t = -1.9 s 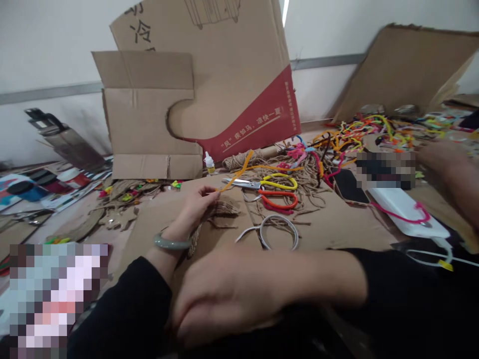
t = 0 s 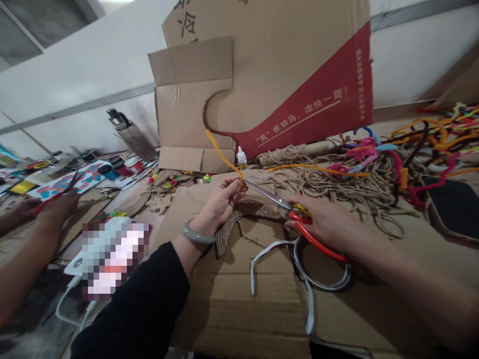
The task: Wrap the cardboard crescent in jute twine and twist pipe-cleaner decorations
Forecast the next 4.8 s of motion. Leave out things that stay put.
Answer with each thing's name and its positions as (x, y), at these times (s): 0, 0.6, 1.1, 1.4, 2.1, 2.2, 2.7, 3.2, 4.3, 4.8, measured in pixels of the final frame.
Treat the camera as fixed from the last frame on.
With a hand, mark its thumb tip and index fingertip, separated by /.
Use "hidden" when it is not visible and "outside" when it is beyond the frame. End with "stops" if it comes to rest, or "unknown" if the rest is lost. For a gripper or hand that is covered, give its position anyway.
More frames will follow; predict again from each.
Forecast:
red and yellow handled scissors: (295, 211) (297, 212) (298, 213) (298, 214) (310, 199) (313, 200) (305, 205) (312, 203) stops
orange pipe cleaner: (222, 157) (218, 164) (216, 168) (214, 167) (241, 183) stops
small orange pipe-cleaner flower: hidden hidden hidden hidden (246, 187) (246, 188) (249, 197) (260, 196) (258, 205) (258, 202)
left hand: (242, 180)/(237, 179) (246, 184)/(239, 183) (247, 184)/(240, 184) (247, 185)/(241, 184) (246, 183)/(244, 182) (247, 183)/(244, 184) (258, 192)/(253, 197) (260, 201)/(263, 197) (259, 213)/(265, 202) (259, 207)/(260, 203)
right hand: (290, 220)/(286, 204) (290, 220)/(289, 206) (292, 223)/(290, 207) (294, 222)/(291, 207) (316, 208)/(311, 191) (321, 208)/(316, 192) (291, 205)/(285, 198) (265, 195)/(262, 196) (265, 203)/(259, 204) (265, 204)/(261, 203)

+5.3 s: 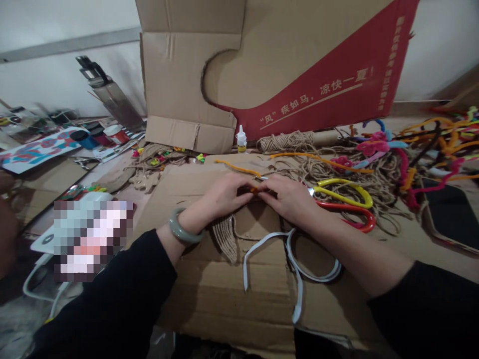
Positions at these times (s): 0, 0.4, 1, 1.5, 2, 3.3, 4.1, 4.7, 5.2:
pink pipe cleaner: hidden hidden hidden hidden hidden (393, 117) (275, 168) (264, 177) (265, 167)
pink pipe-cleaner flower: hidden hidden (380, 138) (380, 138) (334, 142) (435, 126) (365, 150) (365, 145) (365, 145)
left hand: (255, 195)/(259, 191) (252, 188)/(252, 184) (240, 174)/(241, 176) (240, 174)/(240, 177) (241, 174)/(240, 177) (240, 174)/(240, 178) (247, 177)/(247, 172) (247, 180)/(253, 180) (234, 167)/(239, 167)
right hand: (260, 193)/(256, 193) (284, 173)/(279, 173) (337, 154)/(334, 153) (353, 158)/(352, 154) (340, 145)/(333, 142) (403, 133)/(397, 126) (295, 165)/(279, 164) (278, 177)/(270, 173) (289, 169)/(286, 163)

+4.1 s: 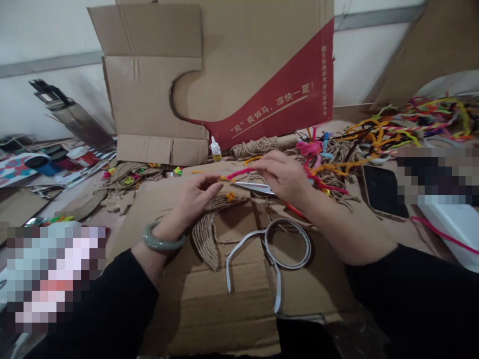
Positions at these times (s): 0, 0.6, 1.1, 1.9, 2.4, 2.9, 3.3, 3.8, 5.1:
red and yellow handled scissors: (271, 190) (271, 190) (271, 190) (271, 190) (271, 190) (287, 194) (286, 192) (330, 193) (258, 196)
pink pipe cleaner: (243, 173) (237, 182) (238, 173) (236, 185) (245, 184) (212, 165) (213, 167) (210, 168) (201, 212)
pink pipe-cleaner flower: (309, 150) (257, 150) stops
left hand: (221, 184)/(222, 179) (222, 187)/(228, 186) (209, 176)/(213, 176) (228, 188)/(231, 182) (222, 184)/(224, 189) (200, 166)/(199, 174) (205, 170)/(204, 178) (206, 170)/(206, 176) (218, 176)/(217, 182)
right hand: (259, 168)/(247, 169) (249, 180)/(243, 177) (259, 172)/(256, 167) (240, 186)/(237, 184) (273, 164)/(265, 161) (308, 199)/(307, 194) (300, 200)/(291, 185) (331, 204)/(317, 184) (252, 202)/(259, 191)

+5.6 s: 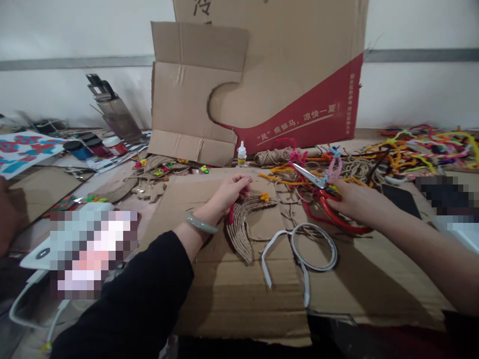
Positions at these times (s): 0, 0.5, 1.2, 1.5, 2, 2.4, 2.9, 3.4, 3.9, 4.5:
pink pipe cleaner: (232, 210) (232, 211) (267, 173) (269, 171) (271, 168) (271, 170) (285, 194) (280, 199) (266, 184) (266, 183)
left hand: (251, 178)/(250, 184) (256, 182)/(258, 185) (252, 185)/(255, 188) (253, 186)/(253, 185) (250, 180)/(250, 186) (251, 178)/(250, 183) (261, 187)/(262, 187) (260, 186)/(262, 188) (262, 182)/(260, 190) (266, 182)/(262, 190)
right hand: (326, 195)/(328, 185) (275, 183)/(267, 180) (285, 164)/(281, 168) (288, 158)/(291, 165) (295, 154)/(292, 162) (294, 163)/(292, 157) (269, 179)/(270, 191) (269, 185)/(274, 196) (272, 183)/(274, 188) (270, 182)/(268, 187)

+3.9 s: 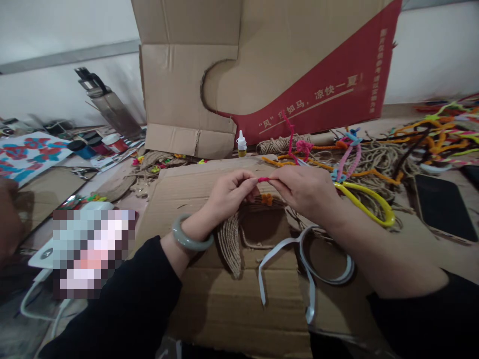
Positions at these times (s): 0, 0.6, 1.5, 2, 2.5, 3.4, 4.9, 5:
pink pipe cleaner: (264, 181) (264, 180) (261, 182) (262, 182) (261, 182) (262, 179) (243, 235) (244, 229)
left hand: (259, 179)/(257, 188) (263, 179)/(259, 188) (254, 183)/(252, 193) (253, 183)/(253, 189) (253, 187)/(252, 190) (254, 183)/(253, 189) (246, 233)/(246, 232) (238, 232)/(238, 236)
right hand: (270, 180)/(274, 185) (269, 179)/(268, 184) (268, 183)/(266, 179) (266, 185)/(264, 180) (270, 183)/(268, 181) (271, 179)/(268, 180) (251, 227)/(239, 218) (249, 231)/(238, 218)

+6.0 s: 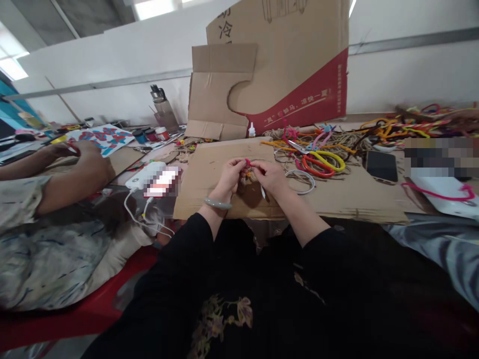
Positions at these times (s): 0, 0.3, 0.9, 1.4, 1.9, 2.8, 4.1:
pink pipe cleaner: (248, 164) (255, 154) (318, 138) (304, 140) (296, 153) (258, 145) (261, 151)
left hand: (248, 161)/(247, 163) (248, 157)/(246, 160) (252, 141)/(249, 144) (263, 143)/(261, 145) (259, 149)/(257, 151) (254, 142)/(253, 143) (263, 148)/(261, 152)
right hand: (255, 168)/(248, 164) (263, 160)/(257, 155) (323, 143)/(316, 141) (303, 143)/(301, 145) (301, 158)/(303, 163) (264, 146)/(263, 150) (265, 151)/(263, 152)

